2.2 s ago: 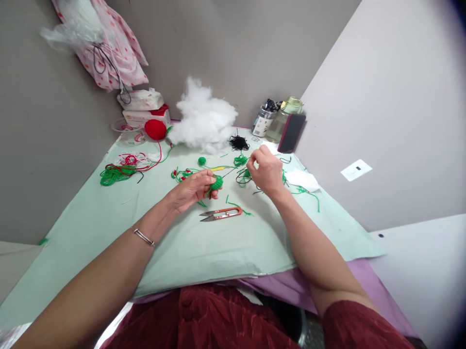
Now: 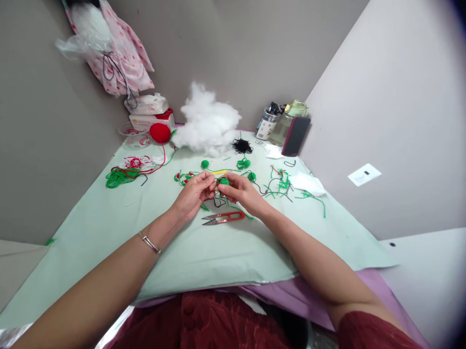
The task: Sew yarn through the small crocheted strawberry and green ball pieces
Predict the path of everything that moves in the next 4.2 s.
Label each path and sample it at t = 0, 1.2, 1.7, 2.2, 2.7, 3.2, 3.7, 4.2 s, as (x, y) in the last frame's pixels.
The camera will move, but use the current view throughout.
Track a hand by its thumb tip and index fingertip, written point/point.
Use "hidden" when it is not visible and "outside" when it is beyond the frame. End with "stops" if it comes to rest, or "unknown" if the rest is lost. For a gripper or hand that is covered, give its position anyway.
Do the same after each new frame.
green crocheted oval piece: (224, 182) (223, 185) (203, 172) (192, 167) (216, 184) (207, 188) (201, 171) (202, 173)
black yarn strand with needle: (220, 200) (223, 199) (240, 185) (256, 166) (224, 186) (249, 169) (261, 191) (228, 202)
left hand: (220, 176)/(211, 185) (226, 186)/(219, 181) (209, 178)/(207, 170) (192, 171)/(198, 165) (217, 180)/(221, 182) (208, 182)/(211, 185) (200, 165)/(208, 171) (202, 166)/(206, 171)
right hand: (218, 186)/(218, 187) (220, 191)/(224, 184) (281, 153)/(278, 145) (322, 147)/(326, 145) (226, 188)/(224, 189) (283, 149)/(290, 155) (302, 146)/(305, 153) (242, 176)/(233, 177)

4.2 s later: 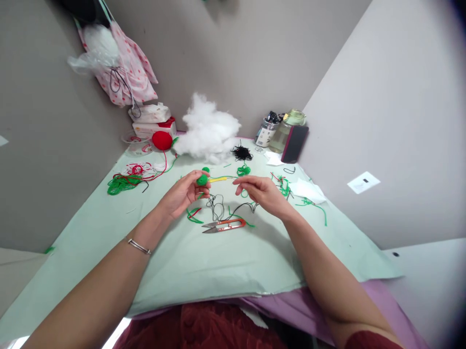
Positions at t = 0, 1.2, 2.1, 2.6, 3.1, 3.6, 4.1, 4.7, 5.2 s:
green crocheted oval piece: (202, 180) (211, 181) (218, 186) (223, 192) (226, 196) (226, 198) (226, 197) (218, 190) (220, 205)
black yarn strand with needle: (228, 209) (218, 210) (219, 214) (220, 216) (222, 218) (224, 217) (223, 218) (229, 213) (236, 212)
left hand: (202, 173)/(206, 179) (212, 176)/(214, 179) (223, 191)/(223, 181) (232, 199)/(229, 187) (235, 202)/(231, 191) (233, 204)/(231, 193) (234, 202)/(230, 195) (226, 197)/(225, 189) (225, 211)/(225, 205)
right hand: (242, 184)/(233, 185) (222, 196)/(223, 198) (225, 195)/(226, 195) (228, 196)/(231, 196) (231, 200)/(234, 195) (235, 199)/(234, 198) (232, 200)/(233, 195) (230, 195)/(227, 190) (233, 194)/(233, 196)

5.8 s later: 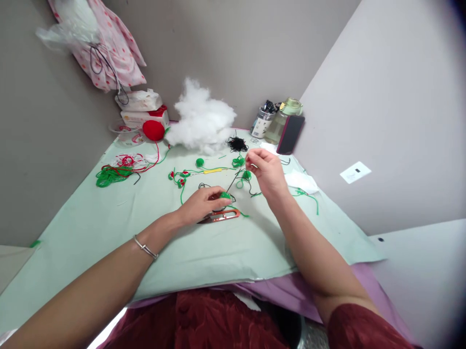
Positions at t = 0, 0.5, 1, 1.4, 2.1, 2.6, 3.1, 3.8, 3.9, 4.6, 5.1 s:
green crocheted oval piece: (226, 197) (205, 186) (208, 188) (207, 188) (211, 191) (212, 191) (206, 182) (202, 175) (208, 179) (197, 167) (186, 161)
black yarn strand with needle: (235, 180) (249, 175) (201, 216) (223, 201) (234, 175) (246, 170) (212, 191) (214, 181) (221, 181) (215, 176) (208, 175)
left hand: (230, 201)/(227, 203) (213, 179)/(204, 195) (214, 176)/(216, 195) (214, 176)/(217, 196) (219, 181)/(220, 198) (218, 180)/(219, 196) (209, 173)/(216, 181) (203, 166)/(208, 174) (206, 169)/(210, 177) (195, 162)/(195, 166) (182, 154)/(187, 160)
right hand: (244, 159)/(247, 162) (298, 140)/(308, 153) (218, 185)/(215, 196) (231, 171)/(224, 180) (251, 163)/(249, 173) (276, 153)/(271, 160) (211, 193)/(215, 197) (223, 182)/(228, 184) (227, 179)/(232, 180) (227, 179)/(226, 186) (227, 177)/(224, 187)

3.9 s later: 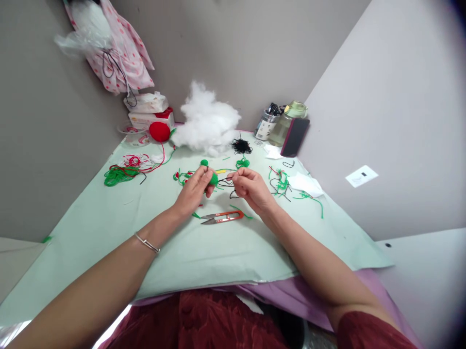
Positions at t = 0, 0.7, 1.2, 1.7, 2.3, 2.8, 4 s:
green crocheted oval piece: (213, 179) (203, 167) (191, 162) (205, 168) (200, 165) (197, 163) (187, 161)
black yarn strand with needle: (226, 182) (220, 177) (213, 175) (215, 186) (211, 187) (212, 184) (204, 197)
left hand: (212, 170)/(215, 178) (200, 162)/(200, 167) (188, 155)/(192, 161) (200, 161)/(209, 167) (196, 157)/(203, 165) (193, 156)/(199, 162) (183, 152)/(190, 157)
right hand: (232, 180)/(237, 182) (232, 181)/(231, 187) (232, 178)/(229, 188) (216, 198)/(213, 198) (217, 199)/(215, 203) (218, 201)/(220, 200) (220, 218)/(221, 221)

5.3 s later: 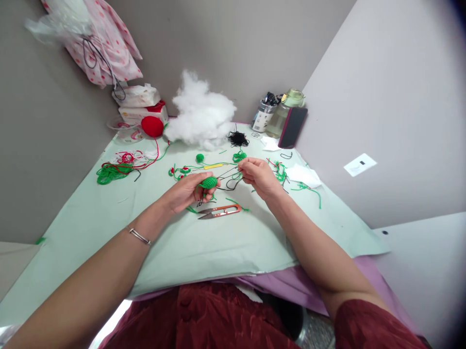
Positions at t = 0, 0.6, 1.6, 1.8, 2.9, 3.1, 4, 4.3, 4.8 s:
green crocheted oval piece: (209, 183) (208, 182) (211, 185) (211, 185) (212, 183) (212, 183) (222, 179) (221, 181) (221, 177)
black yarn strand with needle: (230, 178) (236, 173) (232, 184) (233, 181) (217, 195) stops
left hand: (216, 173)/(218, 186) (214, 172)/(216, 184) (217, 174)/(220, 187) (217, 175)/(219, 188) (217, 173)/(219, 184) (217, 172)/(218, 181) (218, 176)/(214, 174) (203, 166)/(201, 169) (205, 167)/(204, 164)
right hand: (238, 167)/(240, 171) (262, 153)/(265, 156) (231, 170)/(230, 172) (246, 159)/(246, 161) (232, 173)/(227, 165) (216, 187)/(214, 179) (219, 183)/(228, 183) (218, 184)/(227, 184) (219, 182)/(223, 177)

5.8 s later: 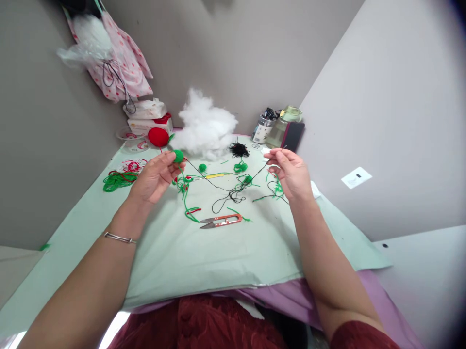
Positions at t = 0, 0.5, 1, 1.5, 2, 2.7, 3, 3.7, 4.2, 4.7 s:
green crocheted oval piece: (178, 156) (118, 141) (84, 145) (210, 178) (214, 183) (217, 188) (215, 186) (216, 187) stops
black yarn strand with needle: (232, 194) (229, 187) (214, 154) (237, 181) (227, 193) (227, 204) (222, 204) stops
left hand: (176, 155)/(177, 157) (110, 138)/(117, 141) (72, 142)/(78, 145) (212, 186)/(214, 172) (219, 191)/(218, 179) (222, 194)/(218, 190) (220, 190)/(213, 184) (221, 192)/(220, 185) (221, 193)/(223, 192) (220, 191)/(223, 185)
right hand: (276, 152)/(272, 154) (303, 150)/(302, 153) (325, 161)/(323, 160) (261, 159)/(260, 159) (227, 184)/(225, 194) (225, 190)/(222, 199) (223, 189)/(221, 198) (222, 186)/(224, 194) (219, 192)/(223, 198) (218, 189)/(219, 194)

